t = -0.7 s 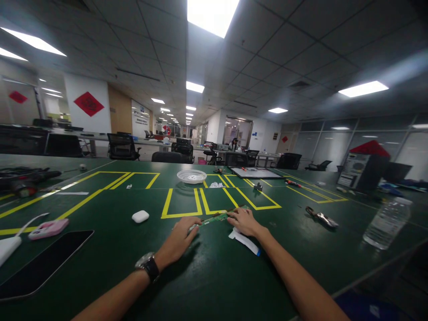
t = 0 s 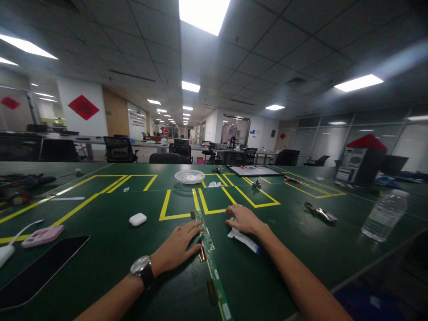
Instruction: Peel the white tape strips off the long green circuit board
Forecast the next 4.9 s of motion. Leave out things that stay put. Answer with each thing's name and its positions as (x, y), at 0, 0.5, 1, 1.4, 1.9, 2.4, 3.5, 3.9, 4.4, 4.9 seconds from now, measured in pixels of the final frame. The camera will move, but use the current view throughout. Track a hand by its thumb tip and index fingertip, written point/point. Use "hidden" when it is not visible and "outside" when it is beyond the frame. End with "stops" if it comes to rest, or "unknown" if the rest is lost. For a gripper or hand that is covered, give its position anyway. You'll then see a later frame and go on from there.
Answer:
long green circuit board: (210, 256) (205, 262) (205, 260) (201, 260) (199, 257) (198, 254) (214, 216) (213, 217) (212, 215) (215, 211)
white ribbon cable with tape strips and blue tip: (244, 240) (240, 243) (228, 244) (225, 243) (224, 243) (224, 245) (245, 235) stops
left hand: (201, 245)/(206, 231) (203, 246)/(207, 235) (202, 246)/(206, 235) (202, 245)/(208, 237) (202, 245)/(208, 237) (193, 226)/(200, 220) (189, 223)/(193, 222) stops
right hand: (227, 222)/(226, 215) (226, 230)/(221, 229) (213, 234)/(211, 231) (213, 234)/(212, 234) (211, 234)/(211, 234) (211, 230)/(201, 234) (236, 221)/(237, 210) (235, 219)/(235, 209) (237, 210)/(237, 210) (237, 217)/(238, 218)

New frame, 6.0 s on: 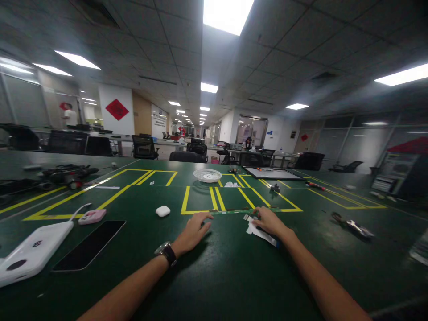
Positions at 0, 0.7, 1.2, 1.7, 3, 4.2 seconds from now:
long green circuit board: (235, 211) (235, 211) (235, 211) (235, 211) (223, 255) (219, 258)
white ribbon cable with tape strips and blue tip: (261, 234) (254, 229) (245, 236) (246, 250) (246, 252) (245, 254)
left hand: (210, 223)/(214, 219) (211, 224)/(214, 220) (210, 223)/(213, 219) (211, 225)/(214, 220) (215, 232)/(220, 225) (218, 241)/(221, 232)
right hand: (254, 222)/(253, 216) (251, 219)/(250, 220) (237, 223)/(237, 225) (237, 242)/(234, 240) (229, 242)/(221, 232) (227, 240)/(228, 234)

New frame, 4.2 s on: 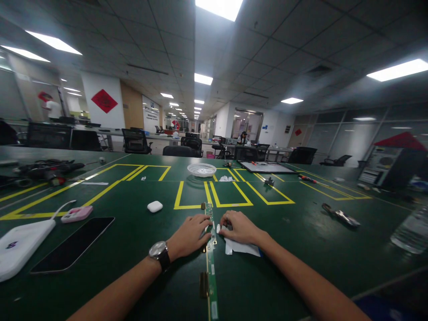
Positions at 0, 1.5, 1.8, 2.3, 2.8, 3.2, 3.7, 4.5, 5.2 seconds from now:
long green circuit board: (211, 252) (207, 251) (207, 251) (216, 223) (226, 212) (226, 211) (230, 210) stops
white ribbon cable with tape strips and blue tip: (238, 246) (236, 243) (237, 244) (249, 229) (255, 228) stops
left hand: (211, 234)/(215, 225) (211, 236)/(217, 231) (211, 232)/(217, 227) (198, 211)/(203, 208) (205, 220)/(210, 216) (205, 220)/(210, 216) (206, 221)/(212, 217) (205, 219)/(210, 216) (206, 224)/(212, 220)
right hand: (220, 233)/(222, 227) (218, 232)/(218, 227) (219, 224)/(216, 221) (237, 210)/(232, 208) (244, 208)/(242, 204) (247, 205)/(244, 203) (250, 210)/(251, 212) (240, 212)/(239, 208) (250, 215)/(248, 216)

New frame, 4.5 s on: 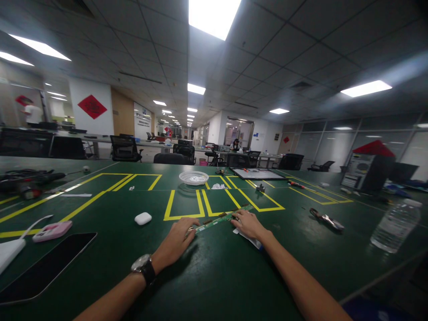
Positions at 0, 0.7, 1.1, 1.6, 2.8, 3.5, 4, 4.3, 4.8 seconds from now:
long green circuit board: (220, 220) (221, 219) (221, 218) (221, 218) (198, 265) (199, 268) (200, 267) (198, 268) (197, 265)
white ribbon cable with tape strips and blue tip: (247, 237) (248, 235) (238, 245) (231, 261) (231, 263) (228, 257) (224, 261) stops
left hand: (195, 229)/(201, 226) (197, 234)/(203, 230) (196, 234)/(203, 229) (195, 233)/(202, 228) (197, 242)/(201, 232) (197, 246)/(203, 238) (198, 247)/(203, 238) (200, 247)/(206, 239) (200, 248)/(206, 239)
right hand: (232, 220)/(231, 216) (242, 223)/(240, 224) (229, 236)/(222, 236) (219, 238)/(213, 241) (214, 265)/(205, 253) (214, 249)/(211, 239) (207, 248)/(204, 240) (207, 249)/(205, 241) (207, 250)/(212, 247)

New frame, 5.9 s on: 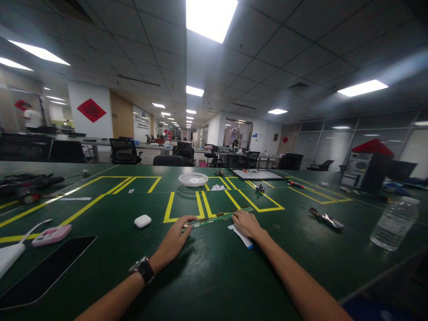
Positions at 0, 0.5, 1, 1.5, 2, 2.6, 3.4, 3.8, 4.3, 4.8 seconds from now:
long green circuit board: (215, 219) (217, 219) (213, 224) (206, 262) (206, 263) (206, 264) (207, 264) (205, 263) (204, 258) (221, 217)
white ribbon cable with tape strips and blue tip: (242, 236) (242, 236) (242, 236) (242, 236) (241, 242) (236, 248) (229, 258) (229, 255) (228, 257) (244, 237)
left hand: (192, 224)/(198, 219) (195, 230)/(201, 225) (192, 222)/(197, 218) (201, 247)/(205, 232) (203, 248)/(205, 233) (203, 247)/(204, 232) (203, 246)/(203, 232) (204, 247)/(207, 232) (200, 233)/(203, 224) (198, 232)/(203, 226)
right hand: (232, 215)/(232, 219) (229, 221)/(233, 213) (225, 222)/(224, 217) (219, 229)/(214, 225) (232, 224)/(231, 223) (222, 233)/(219, 228) (212, 245)/(209, 237) (212, 246)/(211, 242) (210, 240)/(198, 243) (237, 216)/(235, 215)

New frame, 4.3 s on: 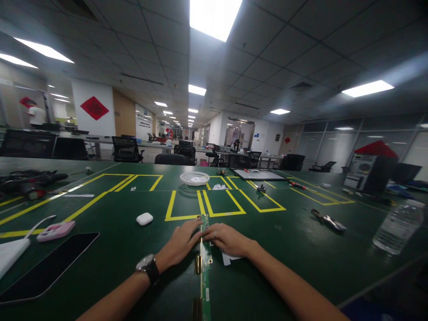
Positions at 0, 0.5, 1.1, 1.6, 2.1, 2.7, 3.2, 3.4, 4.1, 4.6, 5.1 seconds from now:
long green circuit board: (206, 258) (223, 217) (223, 217) (225, 217) (225, 217) (225, 217) (225, 216) (217, 219) (198, 259) (200, 270) (202, 270)
white ribbon cable with tape strips and blue tip: (230, 257) (246, 238) (246, 238) (246, 238) (248, 240) (234, 258) (232, 252) (232, 252) (230, 252) (226, 253) (228, 262)
left hand: (202, 233)/(205, 223) (201, 232)/(205, 226) (202, 236)/(206, 231) (202, 235)/(207, 229) (202, 236)/(207, 229) (198, 229)/(203, 225) (198, 228)/(203, 224) (197, 224)/(202, 221) (199, 249)/(203, 235) (200, 253)/(202, 234) (202, 256)/(203, 236)
right hand: (212, 240)/(200, 243) (239, 216)/(237, 215) (237, 218)/(235, 215) (240, 217)/(241, 214) (241, 223)/(241, 224) (223, 256)/(217, 259) (227, 222)/(228, 216) (220, 224)/(220, 218) (223, 248)/(207, 241) (226, 260)/(211, 250) (209, 248)/(210, 241)

